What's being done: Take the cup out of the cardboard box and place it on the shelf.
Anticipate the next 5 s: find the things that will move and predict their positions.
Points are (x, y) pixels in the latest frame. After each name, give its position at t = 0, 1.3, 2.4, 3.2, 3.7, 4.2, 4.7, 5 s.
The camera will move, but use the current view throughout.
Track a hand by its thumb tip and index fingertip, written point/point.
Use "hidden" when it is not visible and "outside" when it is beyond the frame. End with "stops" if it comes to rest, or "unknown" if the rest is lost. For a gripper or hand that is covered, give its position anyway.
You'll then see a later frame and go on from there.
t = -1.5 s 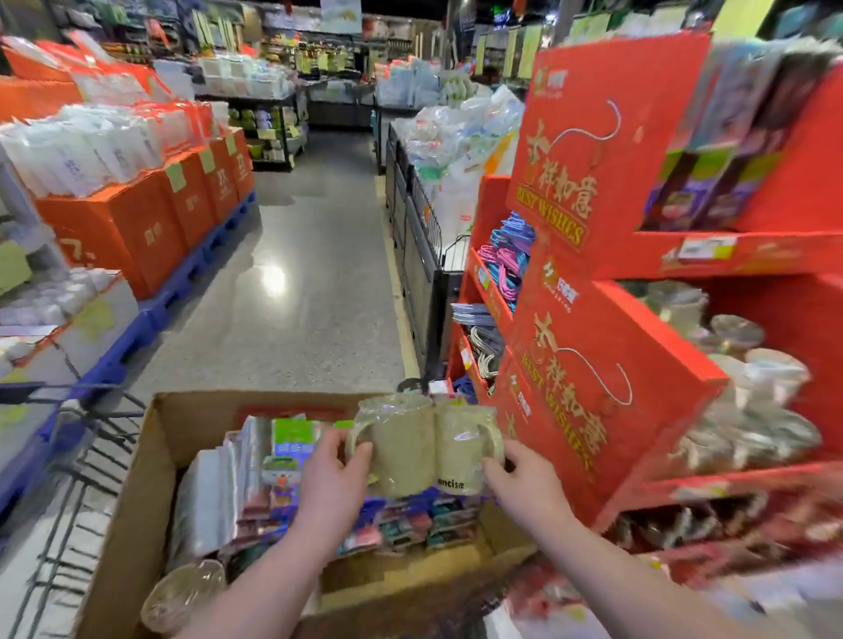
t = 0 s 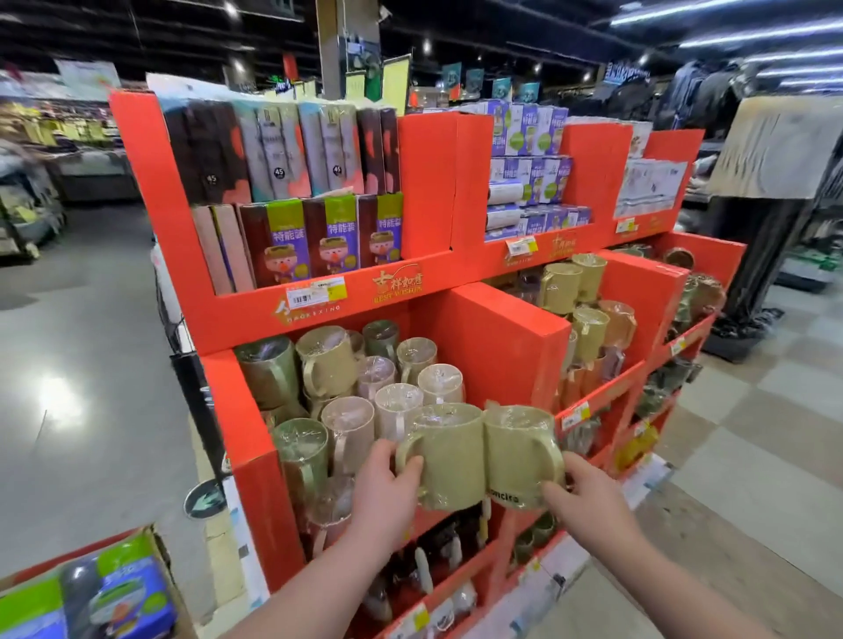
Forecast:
olive green wrapped mug with lettering: (519, 455) (377, 337) (376, 339) (384, 328) stops
olive green wrapped mug: (448, 456) (353, 387) (363, 379) (400, 356) (440, 329) (415, 332) stops
left hand: (417, 452)/(415, 456) (333, 402)/(336, 404) (338, 393)/(342, 395) (378, 370)/(379, 372) (413, 379)/(389, 367) (406, 418)/(375, 391) stops
right hand: (542, 485)/(530, 477) (394, 351)/(406, 350) (389, 359)/(403, 364) (402, 332)/(397, 319) (437, 339)/(440, 289) (420, 341)/(411, 304) stops

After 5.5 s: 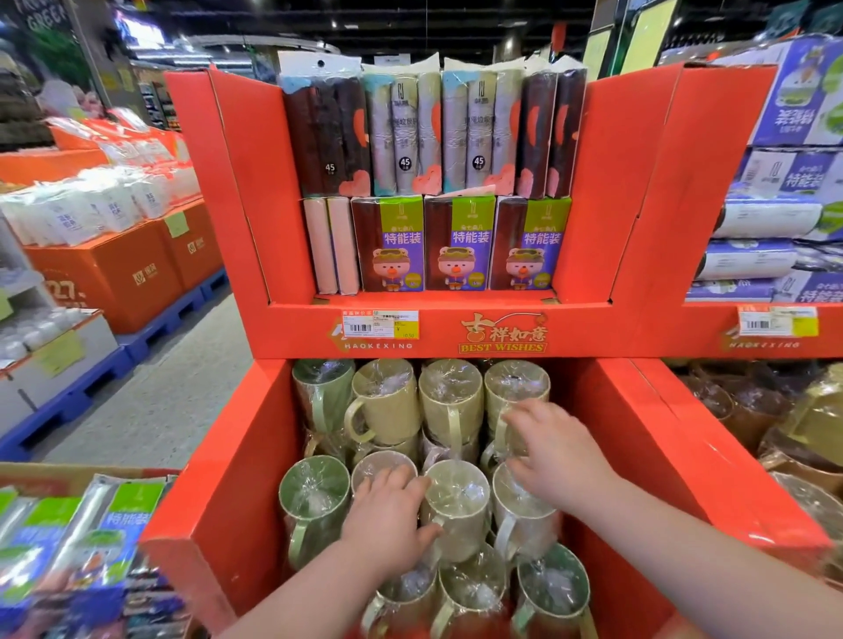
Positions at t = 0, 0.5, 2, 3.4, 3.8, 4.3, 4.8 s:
left hand: (441, 518)/(430, 465) (411, 545)/(396, 502) outside outside outside outside outside
right hand: (503, 448)/(495, 403) (431, 538)/(422, 514) outside outside outside outside outside

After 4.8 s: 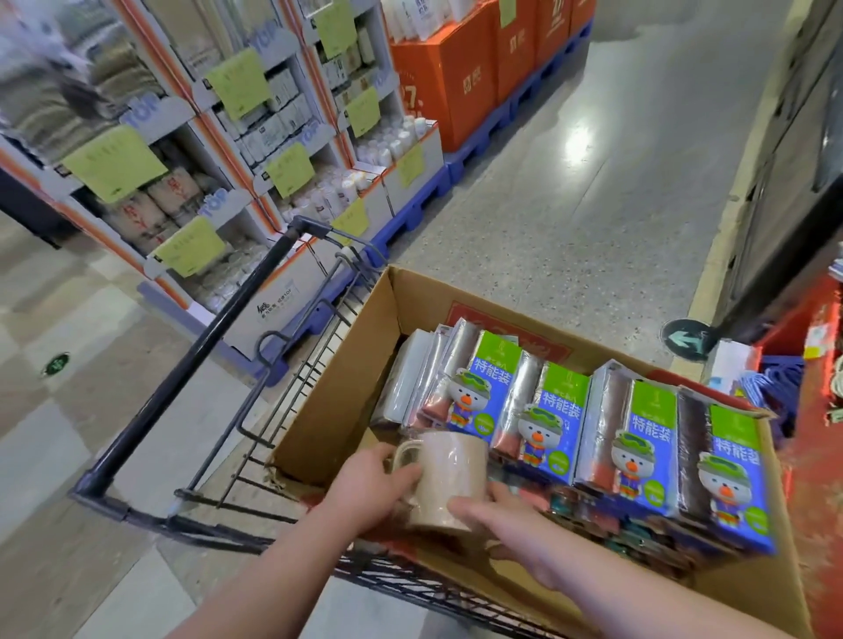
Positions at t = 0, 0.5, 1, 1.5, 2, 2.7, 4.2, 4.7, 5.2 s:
pale pink wrapped mug: (448, 480) (390, 445) (396, 428) (391, 425) (383, 424) (394, 463) hidden hidden hidden
olive green wrapped mug with lettering: (413, 474) (461, 510) (460, 507) (450, 502) (443, 499) (483, 496) hidden hidden hidden
left hand: (419, 461)/(401, 450) (360, 431)/(360, 442) (367, 417)/(366, 424) (360, 418)/(360, 423) (355, 415)/(355, 419) (389, 428)/(386, 433) unknown
right hand: (444, 502)/(456, 483) (477, 485)/(484, 482) (479, 540)/(488, 535) (457, 550)/(466, 545) (456, 521)/(457, 528) (505, 522)/(511, 535) unknown

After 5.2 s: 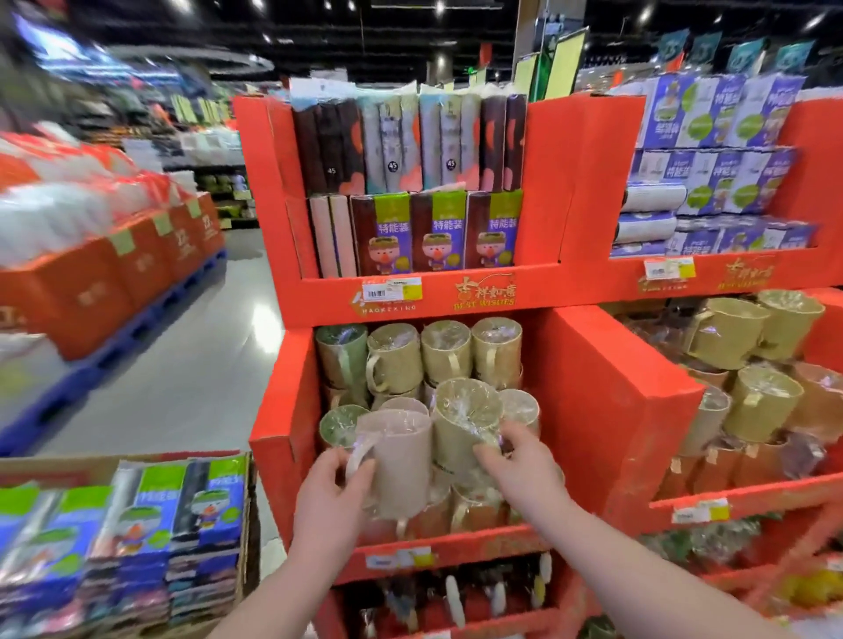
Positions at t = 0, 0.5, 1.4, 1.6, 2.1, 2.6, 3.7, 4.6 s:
pale pink wrapped mug: (395, 461) (367, 449) (369, 435) (370, 433) (363, 393) (362, 392) (358, 393) (358, 399)
olive green wrapped mug with lettering: (468, 428) (421, 378) (419, 385) stops
left hand: (369, 461)/(365, 476) (341, 459)/(337, 475) (343, 444)/(342, 459) (345, 440)/(343, 454) (351, 408)/(345, 424) (361, 412)/(351, 424) (375, 408)/(353, 421) (388, 473)/(377, 452)
right hand: (477, 442)/(486, 444) (430, 389)/(453, 394) (414, 388)/(441, 392) (415, 390)/(452, 394) (425, 399)/(450, 407) (420, 393)/(441, 403) (412, 395)/(442, 406) (433, 457)/(448, 443)

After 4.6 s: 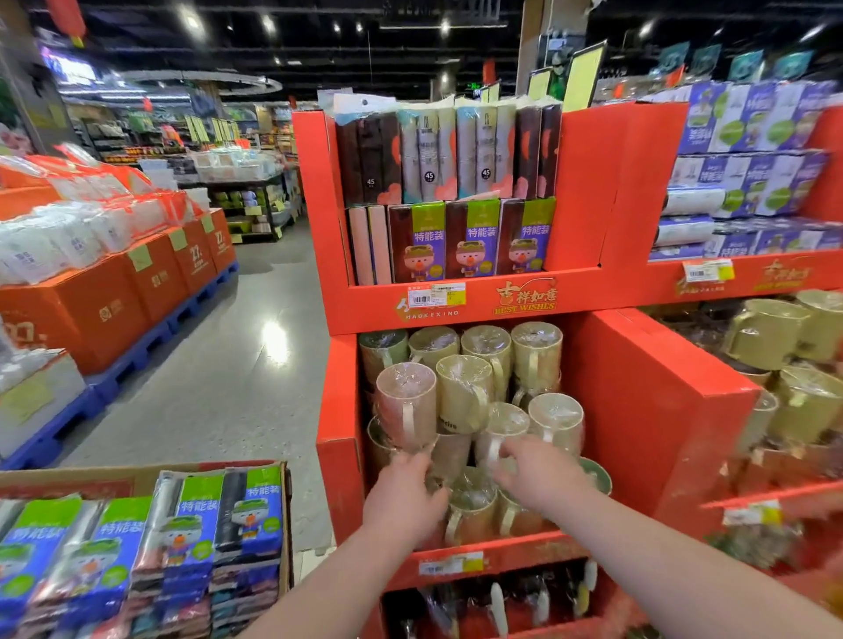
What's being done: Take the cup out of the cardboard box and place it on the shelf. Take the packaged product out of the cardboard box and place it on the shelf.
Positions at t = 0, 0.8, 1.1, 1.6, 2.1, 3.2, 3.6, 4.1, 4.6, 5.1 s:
blue-green pack of silver and pink bag rolls: (183, 519) (183, 519) (183, 519) (183, 519) (183, 519) (183, 519) (183, 519) (188, 523) (162, 539) (143, 552)
blue-green pack of black bag rolls: (250, 510) (250, 510) (250, 510) (250, 510) (250, 510) (250, 510) (252, 499) (251, 501) (245, 514) (235, 520)
left hand: (448, 478)/(433, 457) outside/(464, 588) outside outside outside (115, 565)/(113, 546) (163, 532)/(156, 506) (184, 523)/(150, 527) (152, 533)/(134, 545) (137, 551)/(124, 550)
right hand: (491, 462)/(502, 449) outside/(552, 593) outside outside outside (226, 532)/(241, 520) (244, 519)/(269, 509) (232, 524)/(261, 507) (252, 523)/(269, 511) (231, 532)/(255, 523)

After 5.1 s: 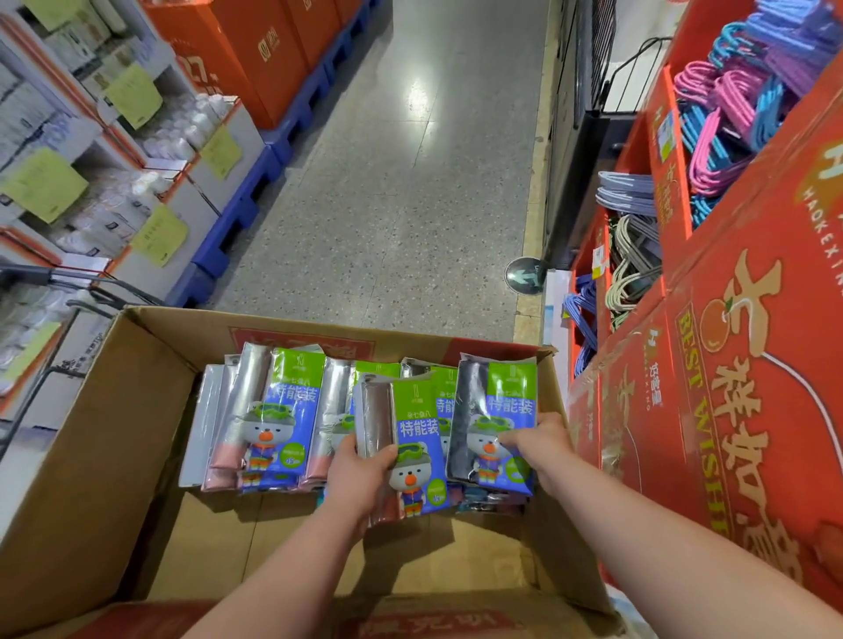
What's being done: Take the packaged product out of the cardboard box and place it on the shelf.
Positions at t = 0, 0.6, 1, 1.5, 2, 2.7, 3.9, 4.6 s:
blue-green pack of silver and pink bag rolls: (402, 447) (361, 554) outside outside hidden hidden hidden hidden
blue-green pack of black bag rolls: (494, 424) (485, 508) outside outside hidden hidden hidden outside
left hand: (397, 448)/(382, 442) (344, 558)/(330, 530) outside outside unknown
right hand: (494, 443)/(515, 430) (502, 543)/(523, 508) outside outside unknown

